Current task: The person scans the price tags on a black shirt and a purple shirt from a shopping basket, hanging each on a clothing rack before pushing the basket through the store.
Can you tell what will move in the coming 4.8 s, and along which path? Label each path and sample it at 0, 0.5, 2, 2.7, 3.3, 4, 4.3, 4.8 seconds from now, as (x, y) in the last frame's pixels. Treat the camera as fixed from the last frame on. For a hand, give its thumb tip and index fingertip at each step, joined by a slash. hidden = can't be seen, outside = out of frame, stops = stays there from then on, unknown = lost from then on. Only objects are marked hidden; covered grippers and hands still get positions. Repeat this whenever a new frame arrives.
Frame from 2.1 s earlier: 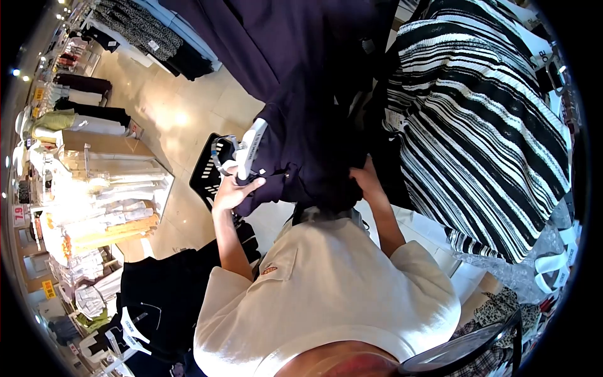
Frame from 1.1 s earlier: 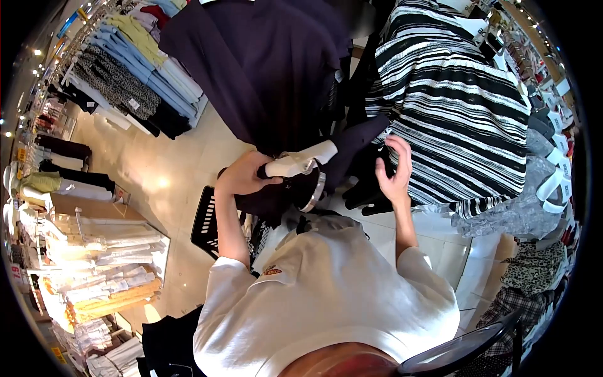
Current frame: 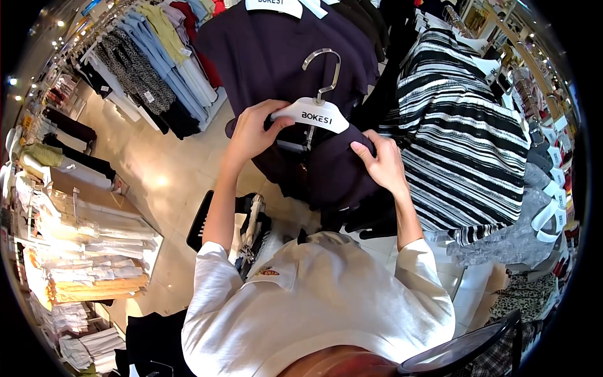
dark purple zip-neck shirt on white hanger: (316, 165) (305, 170) (294, 104) (291, 108) (301, 105) stops
black shopping basket with clothes and hangers: (236, 226) (236, 226) (236, 226) (236, 226) (236, 226) (236, 226) (236, 226) (215, 244)
left hand: (292, 120)/(287, 104) (266, 41)/(303, 67) (220, 19)/(217, 9) (218, 35)/(214, 25) (242, 138)/(247, 137) (288, 256)/(283, 255) (272, 278)/(262, 274) (250, 274)/(243, 273)
right hand: (353, 144)/(361, 141) (331, 149)/(339, 146) (317, 22)/(320, 29) (307, 38)/(314, 39) (370, 107)/(372, 101) (319, 230)/(315, 225) (296, 234)/(292, 231) (258, 255)/(247, 246)

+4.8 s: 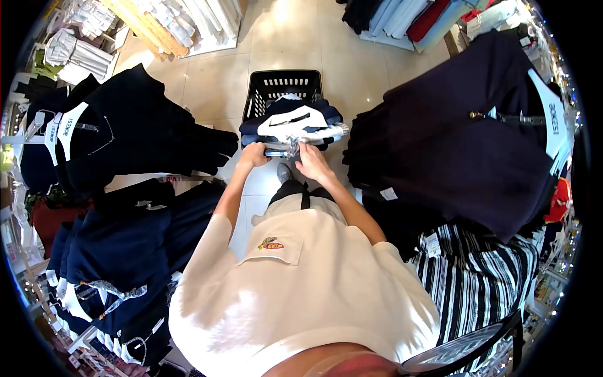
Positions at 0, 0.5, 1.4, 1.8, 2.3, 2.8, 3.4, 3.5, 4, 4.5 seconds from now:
black shopping basket with clothes and hangers: (289, 113) (276, 105) (260, 78) (245, 64) (224, 57) (199, 55) (178, 58) (172, 58) (153, 57) (140, 64)
left hand: (269, 161)/(266, 152) (268, 154)/(266, 151) (286, 111)/(283, 112) (280, 84)/(277, 88) (258, 64)/(254, 71) (231, 55)/(231, 61) (205, 47)/(206, 53) (198, 44)/(200, 49) (176, 48)/(177, 55) (159, 58)/(160, 63)
right hand: (298, 161)/(301, 146) (297, 148)/(298, 134) (305, 90)/(303, 84) (290, 62)/(286, 58) (262, 46)/(257, 44) (233, 38)/(228, 38) (208, 33)/(203, 35) (202, 32)/(197, 34) (173, 37)/(171, 39) (157, 46)/(156, 48)

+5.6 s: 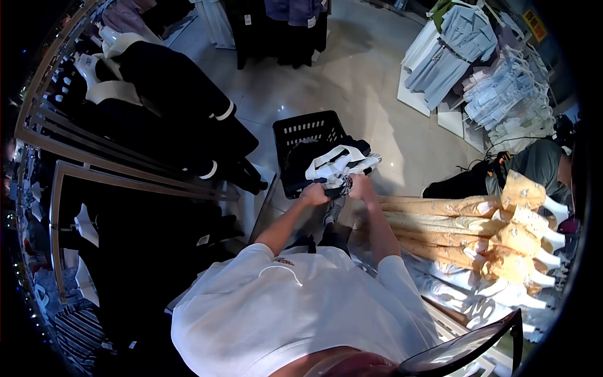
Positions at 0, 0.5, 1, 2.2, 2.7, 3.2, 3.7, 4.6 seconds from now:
black shopping basket with clothes and hangers: (318, 156) (316, 124) (302, 103) (268, 81) (252, 77) (242, 77) (232, 77) (228, 78)
left hand: (328, 198)/(321, 194) (334, 156)/(327, 157) (325, 125)/(319, 129) (292, 83)/(289, 88) (269, 79)/(266, 82) (254, 84)/(250, 86) (236, 85)/(237, 86) (231, 79)/(227, 80)
right hand: (351, 188)/(350, 180) (354, 140)/(351, 135) (339, 108)/(335, 105) (299, 70)/(295, 70) (274, 68)/(271, 69) (259, 70)/(258, 70) (247, 72)/(247, 71) (243, 70)/(239, 71)

